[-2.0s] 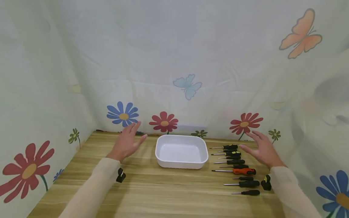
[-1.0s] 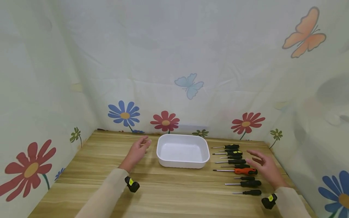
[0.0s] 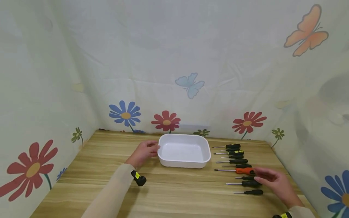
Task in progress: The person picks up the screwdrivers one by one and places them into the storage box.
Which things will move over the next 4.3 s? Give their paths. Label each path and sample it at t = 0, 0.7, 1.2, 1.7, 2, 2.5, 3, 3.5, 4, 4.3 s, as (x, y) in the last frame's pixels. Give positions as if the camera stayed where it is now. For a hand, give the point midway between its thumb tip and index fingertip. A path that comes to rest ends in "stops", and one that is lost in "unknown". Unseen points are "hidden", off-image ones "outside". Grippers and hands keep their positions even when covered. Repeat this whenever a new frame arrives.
small black screwdriver: (250, 193) (250, 193) (250, 193) (250, 193) (249, 192) (249, 192) (249, 192) (249, 189) (245, 178) (241, 173)
right hand: (249, 170) (253, 180) (253, 185) (251, 188) (250, 189) (249, 190) (249, 191) (249, 188) (245, 178) (241, 171)

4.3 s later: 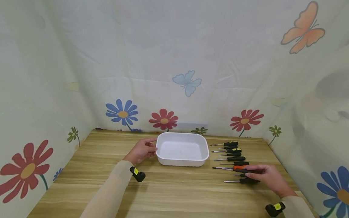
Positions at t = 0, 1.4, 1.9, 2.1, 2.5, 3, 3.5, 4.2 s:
small black screwdriver: (238, 171) (224, 151) (217, 146) (215, 144) (209, 141) (201, 138) (197, 135) (192, 135)
right hand: (239, 169) (225, 151) (219, 146) (216, 144) (211, 141) (203, 137) (198, 135) (192, 135)

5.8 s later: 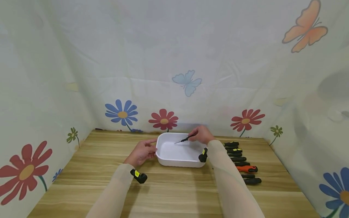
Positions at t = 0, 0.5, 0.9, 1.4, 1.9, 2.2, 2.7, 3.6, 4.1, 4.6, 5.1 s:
small black screwdriver: (185, 139) (184, 140) (184, 143) (184, 145) stops
right hand: (185, 138) (184, 139) (185, 141) (186, 143) (186, 144) (186, 145) (187, 145) (188, 140) (191, 139) (197, 140) (207, 144)

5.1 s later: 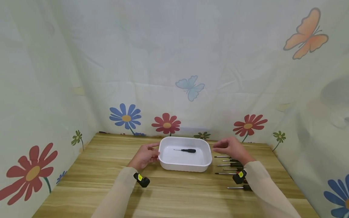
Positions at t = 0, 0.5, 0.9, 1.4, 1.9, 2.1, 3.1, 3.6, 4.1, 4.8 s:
right hand: (209, 148) (216, 154) (224, 159) (233, 163) (241, 169) (244, 172) (249, 180) (246, 183) (247, 185) (248, 187)

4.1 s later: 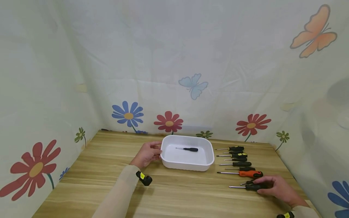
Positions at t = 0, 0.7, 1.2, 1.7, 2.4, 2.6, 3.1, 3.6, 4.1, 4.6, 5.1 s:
large dark-handled screwdriver: (249, 187) (249, 188) (248, 185) (244, 177) (237, 166) (235, 163) (228, 155) (223, 151) (219, 147) (212, 145) (206, 144)
right hand: (249, 185) (250, 187) (249, 184) (246, 177) (239, 165) (237, 161) (231, 155) (225, 151) (221, 148) (214, 146) (208, 144)

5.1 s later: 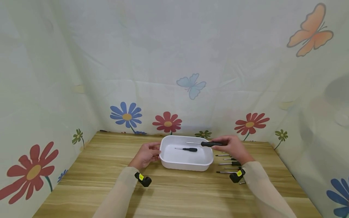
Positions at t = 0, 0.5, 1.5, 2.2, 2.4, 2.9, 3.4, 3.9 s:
large dark-handled screwdriver: (204, 144) (198, 143) (191, 144) (188, 147) (188, 147) (188, 147) (187, 150) (187, 151)
right hand: (207, 144) (200, 142) (193, 143) (190, 144) (190, 144) (189, 146) (189, 149) (189, 150)

